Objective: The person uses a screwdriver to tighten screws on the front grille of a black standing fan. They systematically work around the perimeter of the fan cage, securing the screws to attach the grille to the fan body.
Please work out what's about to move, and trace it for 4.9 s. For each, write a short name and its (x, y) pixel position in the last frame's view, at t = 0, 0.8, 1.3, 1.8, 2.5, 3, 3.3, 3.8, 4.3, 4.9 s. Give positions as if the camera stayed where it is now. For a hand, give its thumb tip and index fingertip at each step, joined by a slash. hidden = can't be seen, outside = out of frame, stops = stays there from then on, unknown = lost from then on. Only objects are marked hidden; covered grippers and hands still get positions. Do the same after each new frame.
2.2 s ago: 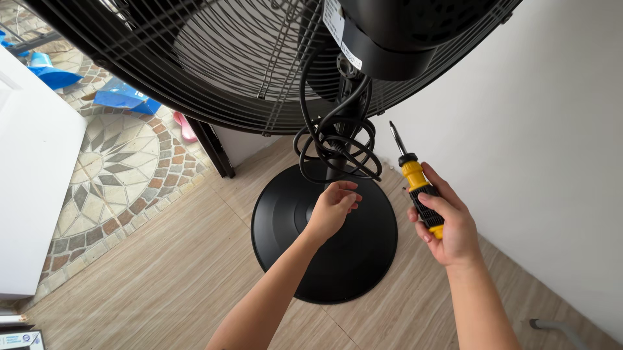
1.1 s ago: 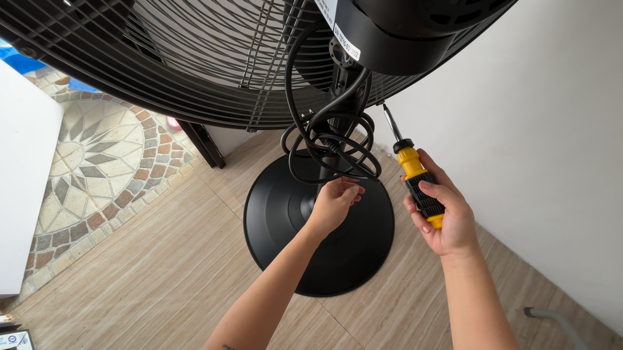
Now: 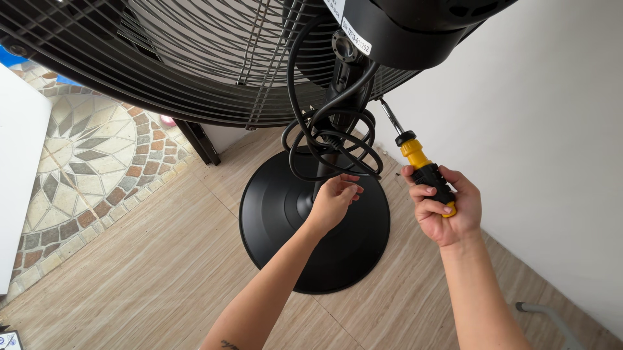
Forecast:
yellow and black screwdriver: (418, 159) (415, 155) (409, 156) (405, 160) (403, 164) (400, 164) (398, 164) (398, 160) (401, 159) (406, 158)
left hand: (353, 186)/(356, 180) (354, 187)/(359, 181) (365, 138)/(364, 124) (349, 104)/(362, 92) (343, 102)/(363, 95) (345, 104)/(363, 95) (343, 105)/(361, 99) (376, 115)/(375, 98) (373, 115)/(369, 98) (374, 115)/(368, 100)
right hand: (443, 170)/(409, 162) (439, 162)/(408, 155) (430, 158)/(400, 157) (425, 156)/(402, 162) (420, 160)/(404, 163) (405, 168)/(398, 153) (393, 181)/(402, 145) (393, 183)/(400, 146) (425, 180)/(406, 177) (432, 176)/(414, 173)

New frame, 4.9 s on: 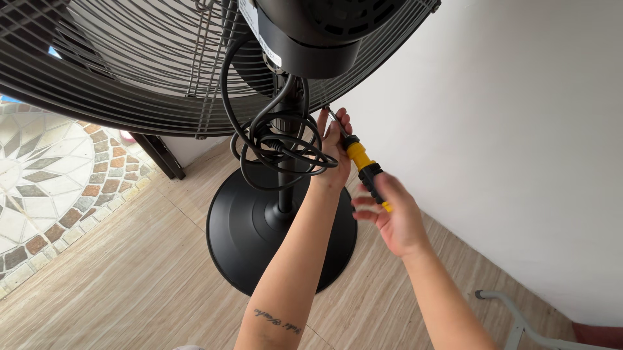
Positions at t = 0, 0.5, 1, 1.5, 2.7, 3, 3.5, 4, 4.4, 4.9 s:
yellow and black screwdriver: (362, 161) (364, 164) (385, 174) (357, 207) (251, 201) (248, 201) (248, 199) (243, 196) stops
left hand: (331, 122)/(326, 108) (332, 124)/(327, 107) (331, 142)/(331, 127) (266, 180)/(266, 168) (201, 144)/(196, 123) (202, 142)/(199, 122) (206, 140)/(205, 121) (206, 140)/(205, 121) (205, 136)/(208, 121) (199, 127)/(212, 123)
right hand: (384, 178)/(369, 175) (366, 191)/(379, 163) (384, 201)/(391, 176) (369, 243)/(364, 200) (269, 209)/(255, 194) (266, 210)/(254, 194) (258, 213)/(253, 193) (265, 197)/(252, 211) (258, 199)/(250, 199) (259, 193)/(252, 198)

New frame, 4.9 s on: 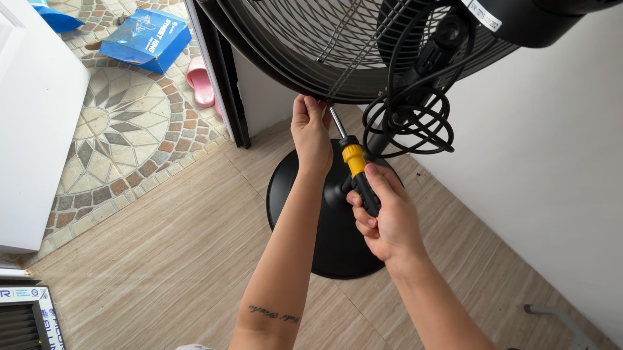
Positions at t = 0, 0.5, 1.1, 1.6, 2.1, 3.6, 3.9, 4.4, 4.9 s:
left hand: (308, 99)/(320, 96) (313, 99)/(318, 96) (314, 100)/(315, 93) (303, 93)/(316, 89) (302, 91)/(314, 91) (332, 113)/(303, 90) (336, 113)/(304, 93) stops
right hand: (375, 165)/(360, 170) (363, 170)/(356, 165) (365, 173)/(359, 162) (361, 163)/(346, 158) (348, 168)/(348, 149) (373, 178)/(346, 175) (351, 186)/(352, 167) (334, 195)/(357, 158) (371, 177)/(342, 180)

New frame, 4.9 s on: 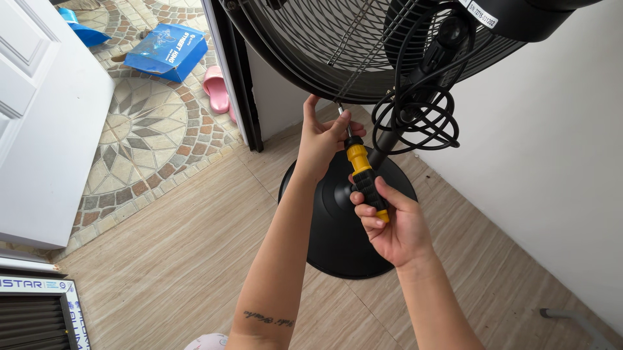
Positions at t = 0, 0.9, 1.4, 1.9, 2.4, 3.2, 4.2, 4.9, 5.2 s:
yellow and black screwdriver: (360, 163) (367, 163) (369, 180) (349, 183) (331, 164) outside hidden hidden hidden
left hand: (347, 112)/(320, 96) (344, 115)/(316, 94) (323, 120)/(318, 102) (309, 149)/(315, 135) (260, 123)/(288, 110) outside unknown
right hand: (383, 175)/(354, 177) (365, 191)/(376, 162) (363, 206)/(376, 182) (351, 207)/(356, 184) (339, 189)/(342, 163) outside unknown

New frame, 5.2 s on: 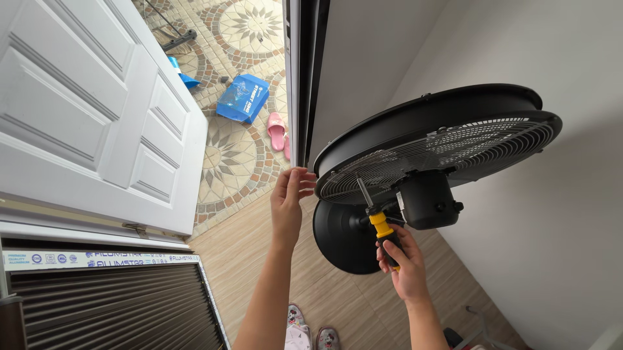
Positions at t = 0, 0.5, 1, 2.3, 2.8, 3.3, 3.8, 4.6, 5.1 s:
yellow and black screwdriver: (381, 226) (370, 237) (344, 238) (337, 232) stops
left hand: (294, 173)/(306, 172) (288, 202)/(297, 200) (311, 199)/(305, 181) (315, 201)/(316, 181) (315, 202)/(317, 182) (316, 202)/(315, 182) (317, 200)/(316, 180) (328, 200)/(316, 182) (327, 202)/(317, 183)
right hand: (386, 241)/(385, 226) (378, 246)/(371, 237) (352, 243)/(346, 230) (342, 238)/(338, 223) (345, 236)/(338, 224) (346, 233)/(337, 223) (339, 233)/(335, 223) (328, 240)/(337, 223) (347, 235)/(335, 237)

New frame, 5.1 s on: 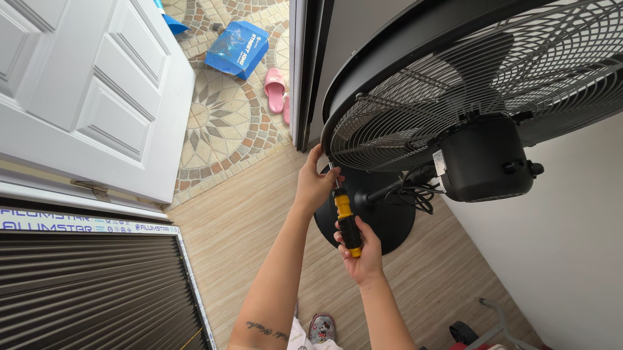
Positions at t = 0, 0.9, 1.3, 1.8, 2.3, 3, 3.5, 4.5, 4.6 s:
yellow and black screwdriver: (344, 209) (344, 205) (347, 205) (356, 201) (395, 221) (419, 213) (419, 186) (411, 167) (411, 166)
left hand: (337, 169)/(325, 145) (340, 168)/(330, 141) (339, 166)/(329, 141) (335, 168)/(314, 144) (302, 184)/(286, 160) (322, 161)/(308, 132) (317, 137)/(307, 109) (353, 116)/(352, 99) (351, 118)/(352, 96)
right hand: (360, 215)/(343, 217) (336, 223)/(351, 203) (356, 213)/(346, 206) (349, 218)/(362, 197) (390, 241)/(399, 215) (416, 242)/(423, 206) (412, 212)/(423, 175) (407, 185)/(412, 159) (407, 184)/(412, 158)

